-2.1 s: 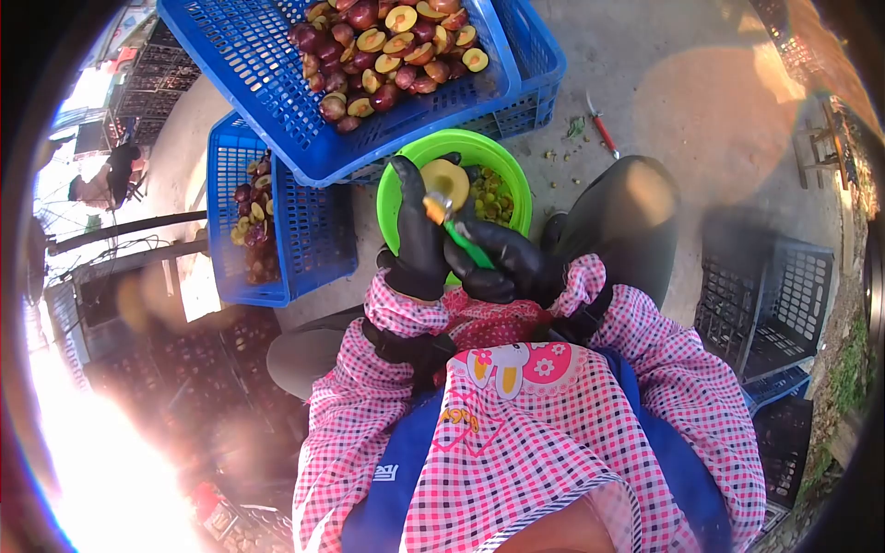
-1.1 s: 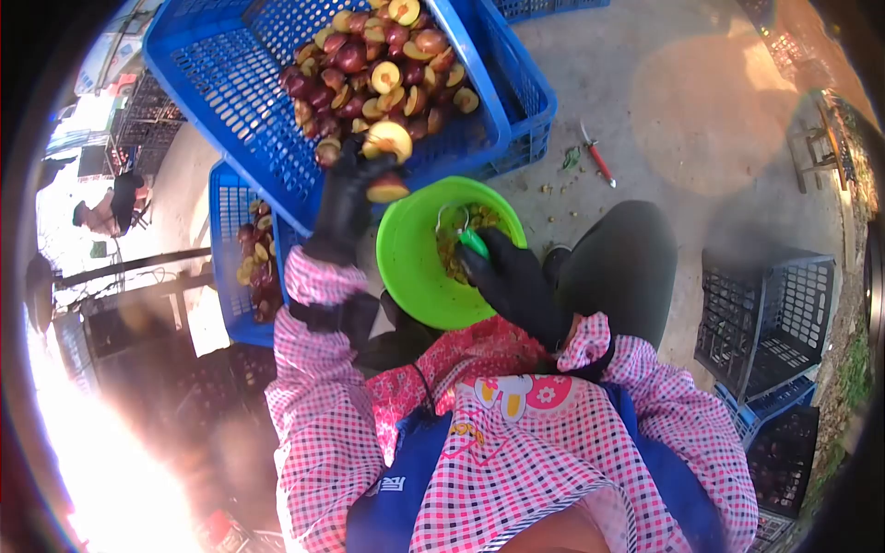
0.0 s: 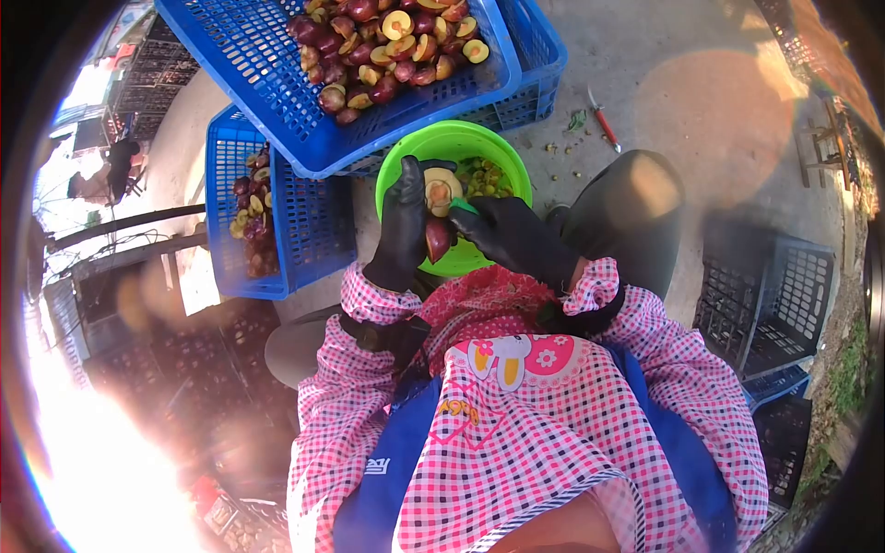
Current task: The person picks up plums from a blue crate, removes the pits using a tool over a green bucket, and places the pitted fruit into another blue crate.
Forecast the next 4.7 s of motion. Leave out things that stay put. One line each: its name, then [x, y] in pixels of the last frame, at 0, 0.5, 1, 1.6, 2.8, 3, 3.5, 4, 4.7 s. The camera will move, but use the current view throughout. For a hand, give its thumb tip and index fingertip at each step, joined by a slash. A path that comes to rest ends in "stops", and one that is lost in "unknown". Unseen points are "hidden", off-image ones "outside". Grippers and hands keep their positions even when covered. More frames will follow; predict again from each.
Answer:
green-handled pitting tool: [458, 202] [466, 216] [454, 193] [478, 167] [458, 226] [447, 218] [457, 201] [452, 211] [450, 211]
plum half: hidden hidden hidden [400, 35] [439, 184] [393, 114] hidden hidden hidden
plum half: hidden hidden hidden hidden hidden hidden [415, 50] [417, 189] [428, 196]
left hand: [404, 162]/[451, 167] [421, 153]/[455, 161] [211, 163]/[192, 171] [405, 35]/[397, 29] [373, 142]/[445, 158] [340, 88]/[387, 79] [414, 50]/[405, 43] [377, 176]/[421, 170] [389, 183]/[437, 174]
right hand: [455, 224]/[469, 220] [477, 204]/[478, 251] [464, 202]/[459, 238] [470, 182]/[466, 193] [466, 208]/[459, 257] [462, 221]/[457, 263] [456, 209]/[459, 210] [449, 233]/[461, 223] [447, 226]/[455, 222]

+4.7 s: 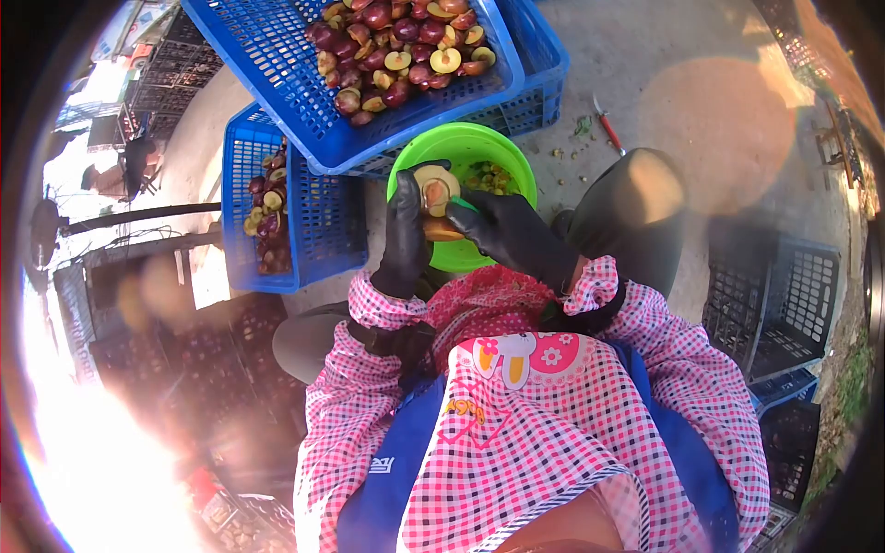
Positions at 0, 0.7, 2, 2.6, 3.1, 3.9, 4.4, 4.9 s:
green-handled pitting tool: [456, 202] [460, 218] [474, 168] [474, 175] [480, 169] [461, 212] [486, 220] [471, 196]
plum half: [436, 188] [443, 169] hidden hidden hidden hidden hidden hidden
plum half: hidden hidden [440, 140] [458, 159] [463, 148] [405, 95] hidden hidden
plum half: hidden hidden hidden hidden hidden hidden [443, 59] [449, 172]
left hand: [399, 174]/[444, 168] [399, 147]/[441, 158] [437, 129]/[443, 123] [428, 127]/[470, 143] [421, 120]/[477, 137] [402, 64]/[422, 66] [439, 60]/[434, 42] [432, 157]/[455, 154]
right hand: [452, 215]/[461, 214] [467, 197]/[471, 249] [472, 181]/[479, 181] [468, 194]/[475, 202] [474, 198]/[467, 176] [461, 219]/[475, 239] [487, 230]/[502, 220] [471, 210]/[483, 204]

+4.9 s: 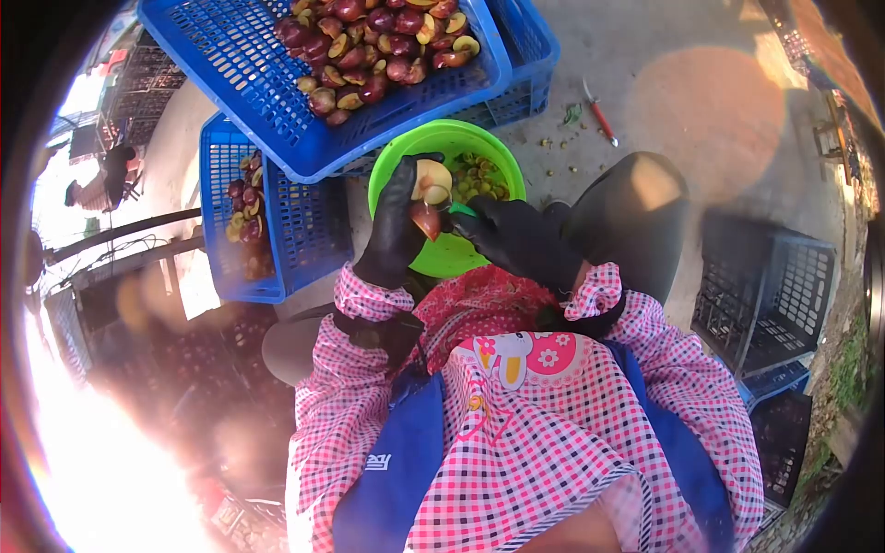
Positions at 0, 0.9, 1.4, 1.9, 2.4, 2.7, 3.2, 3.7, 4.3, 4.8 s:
green-handled pitting tool: [456, 207] [455, 196] [456, 231] [444, 212] [470, 166] [453, 189] [443, 203] [440, 200] [445, 220] [435, 230]
plum half: hidden hidden hidden hidden [382, 88] [422, 188] [416, 190] [419, 186] [426, 190] [344, 110]
left hand: [412, 167]/[437, 160] [401, 159]/[453, 173] [392, 147]/[427, 161] [349, 80]/[338, 58] [368, 83]/[390, 79] [382, 156]/[429, 153] [386, 164]/[427, 168] [423, 177]/[422, 162] [376, 143]/[445, 175] [340, 73]/[355, 74]
right hand: [456, 224]/[469, 213] [451, 226]/[460, 213] [461, 212]/[473, 270] [437, 229]/[453, 239] [461, 181]/[464, 185] [457, 207]/[468, 195] [445, 220]/[461, 213] [439, 220]/[453, 211] [443, 217]/[451, 254] [435, 243]/[448, 260]

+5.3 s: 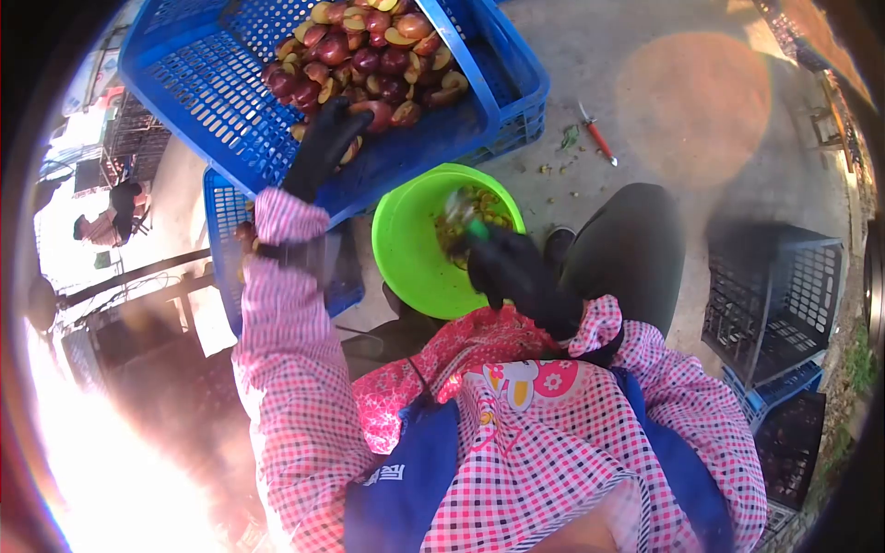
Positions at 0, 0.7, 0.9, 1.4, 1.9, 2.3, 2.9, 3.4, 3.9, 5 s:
green-handled pitting tool: [472, 224] [449, 268] [448, 264] [448, 266] [449, 291] [446, 269] [461, 242] [447, 256] [444, 270] [439, 274]
plum half: [371, 116] [414, 255] [422, 249] [428, 254] [436, 243] hidden hidden hidden hidden hidden
plum half: [350, 148] [423, 316] [421, 312] [435, 307] [438, 302] hidden hidden hidden hidden hidden
left hand: [374, 134]/[362, 107] [385, 252]/[425, 240] [380, 251]/[427, 240] [393, 240]/[433, 230] [388, 229]/[437, 217] [229, 254]/[215, 255] [429, 109]/[421, 100] [379, 223]/[429, 219] [388, 229]/[439, 234] [351, 154]/[347, 145]
right hand: [464, 247]/[459, 260] [450, 286]/[469, 269] [447, 286]/[467, 271] [443, 290]/[460, 275] [455, 274]/[463, 321] [442, 288]/[461, 283] [457, 252]/[465, 251] [444, 276]/[459, 269] [440, 283]/[459, 303] [439, 289]/[453, 293]

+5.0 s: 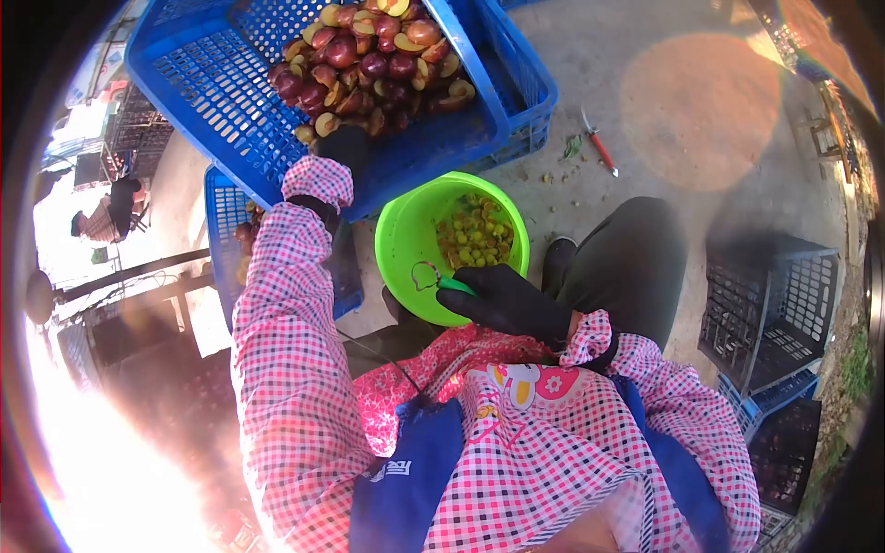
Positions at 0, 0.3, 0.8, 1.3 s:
green-handled pitting tool: [445, 282] [473, 240] [457, 262] [451, 265]
plum half: hidden [375, 152] [417, 241] [431, 254]
plum half: hidden [347, 180] [424, 287] [435, 296]
left hand: [356, 159]/[352, 150] [367, 159]/[367, 146] [388, 241]/[416, 220] [397, 242]/[435, 234]
right hand: [446, 297]/[458, 301] [463, 267]/[472, 258] [454, 296]/[464, 276] [453, 286]/[466, 276]

